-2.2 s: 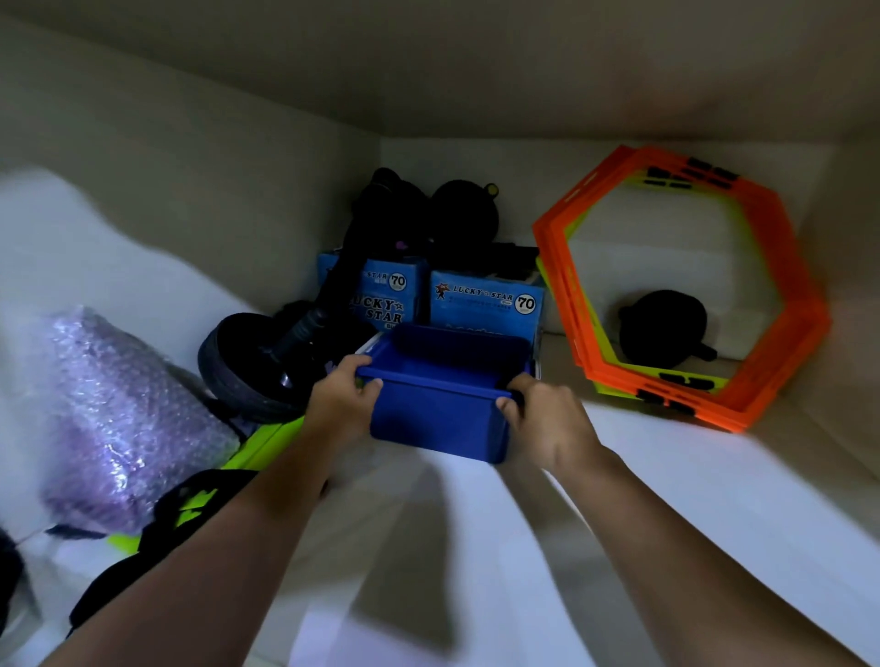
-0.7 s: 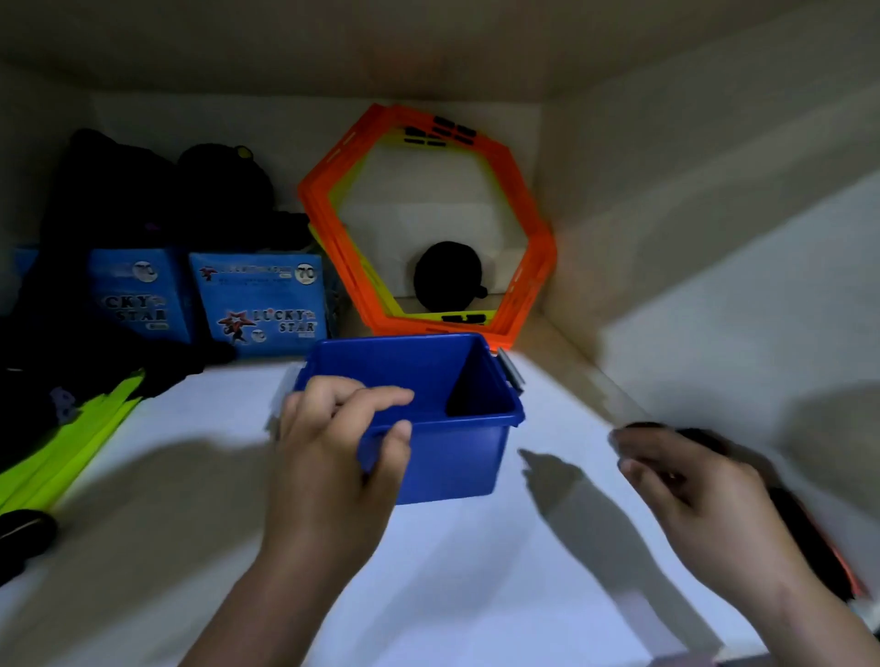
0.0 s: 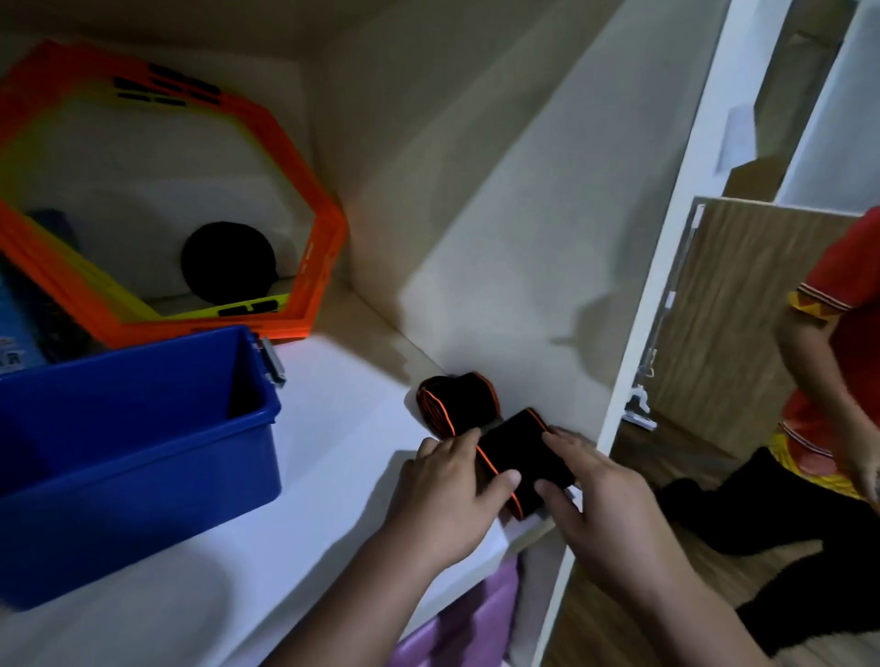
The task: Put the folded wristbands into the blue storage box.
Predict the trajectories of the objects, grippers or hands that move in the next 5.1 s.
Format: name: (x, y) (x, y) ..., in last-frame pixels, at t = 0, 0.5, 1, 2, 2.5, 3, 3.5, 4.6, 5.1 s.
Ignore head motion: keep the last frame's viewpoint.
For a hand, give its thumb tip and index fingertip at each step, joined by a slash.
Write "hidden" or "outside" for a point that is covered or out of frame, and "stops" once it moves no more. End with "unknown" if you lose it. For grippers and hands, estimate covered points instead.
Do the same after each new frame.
blue storage box: (131, 461) (131, 461) (131, 461) (156, 471) (159, 466) (132, 444) (108, 437) (131, 454) (106, 459)
black wristband with orange trim: (524, 461) (525, 462) (491, 457) (70, 377) (89, 385) (36, 461) (73, 516) (65, 484) (65, 484)
left hand: (514, 467)/(486, 429) (508, 452)/(501, 424) (466, 453)/(478, 419) outside outside outside outside outside (213, 358)/(196, 319)
right hand: (542, 491)/(541, 438) (534, 492)/(530, 448) (495, 485)/(513, 415) (116, 370)/(95, 352) (119, 371)/(105, 357) (84, 443)/(72, 441) (116, 497)/(136, 495) (264, 407)/(272, 407) (376, 373)/(381, 363)

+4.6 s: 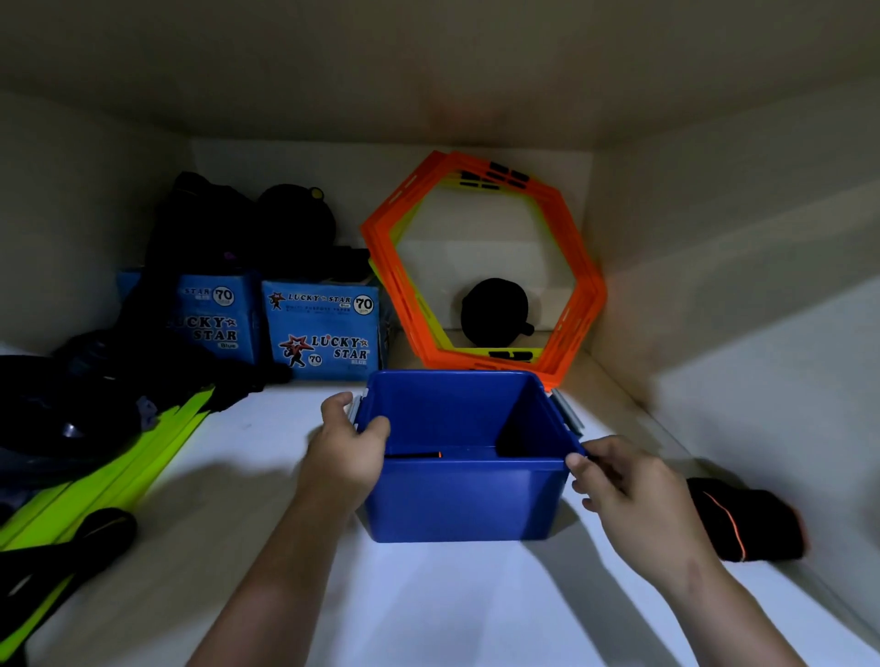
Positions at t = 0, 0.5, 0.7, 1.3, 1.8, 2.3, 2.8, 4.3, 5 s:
black wristband with orange trim: (745, 521) (745, 521) (737, 516) (738, 518) (754, 473) (618, 369) (506, 378) (497, 502) (497, 502)
left hand: (381, 423)/(352, 397) (568, 407)/(553, 370) (663, 433)/(640, 391) (745, 504)/(713, 493) (745, 458)/(742, 408) (578, 350)/(595, 311) (390, 376)/(375, 347) (368, 475)/(348, 411) (369, 429)/(376, 422)
right hand: (576, 457)/(576, 458) (691, 461)/(691, 452) (753, 494)/(755, 474) (764, 518)/(750, 488) (782, 477)/(781, 444) (637, 386)/(630, 369) (527, 383)/(522, 369) (547, 429)/(538, 402) (579, 444)/(555, 470)

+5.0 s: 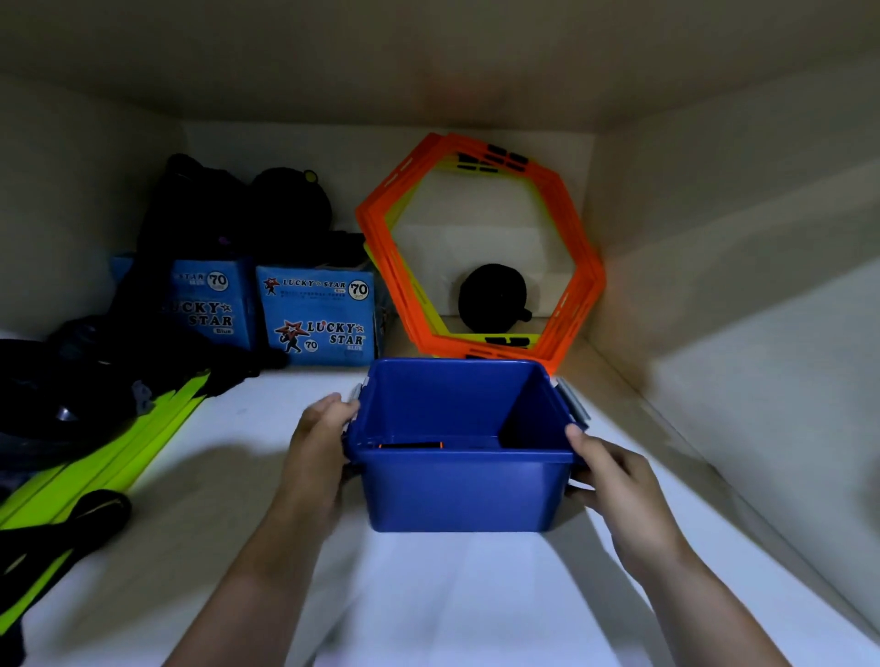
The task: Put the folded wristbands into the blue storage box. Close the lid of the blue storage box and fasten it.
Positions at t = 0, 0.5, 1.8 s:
blue storage box: (465, 446) (482, 496) (583, 424)
left hand: (358, 413)/(366, 406) (339, 489)/(369, 478) (546, 65)/(557, 44)
right hand: (569, 428)/(545, 455) (606, 484)/(576, 511) outside

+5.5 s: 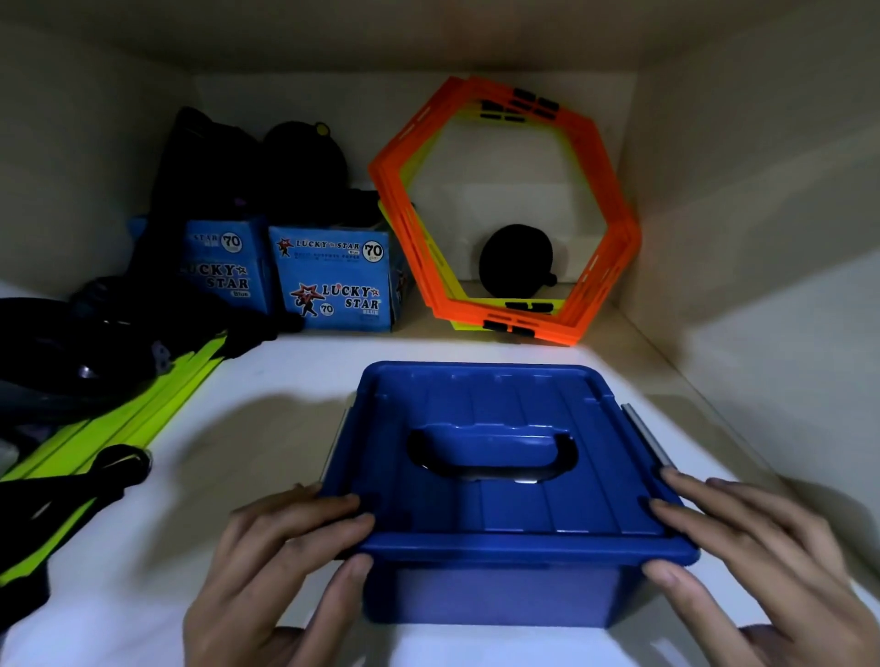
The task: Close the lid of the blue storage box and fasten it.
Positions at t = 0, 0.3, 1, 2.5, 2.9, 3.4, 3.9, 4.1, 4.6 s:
blue storage box: (502, 578) (502, 578) (502, 578) (502, 578) (502, 578) (502, 578) (499, 572) (475, 549) (349, 455)
blue box lid with handle: hidden (494, 455) (474, 452) (519, 451) (524, 454) (513, 465) (501, 460) (472, 439) (328, 368)

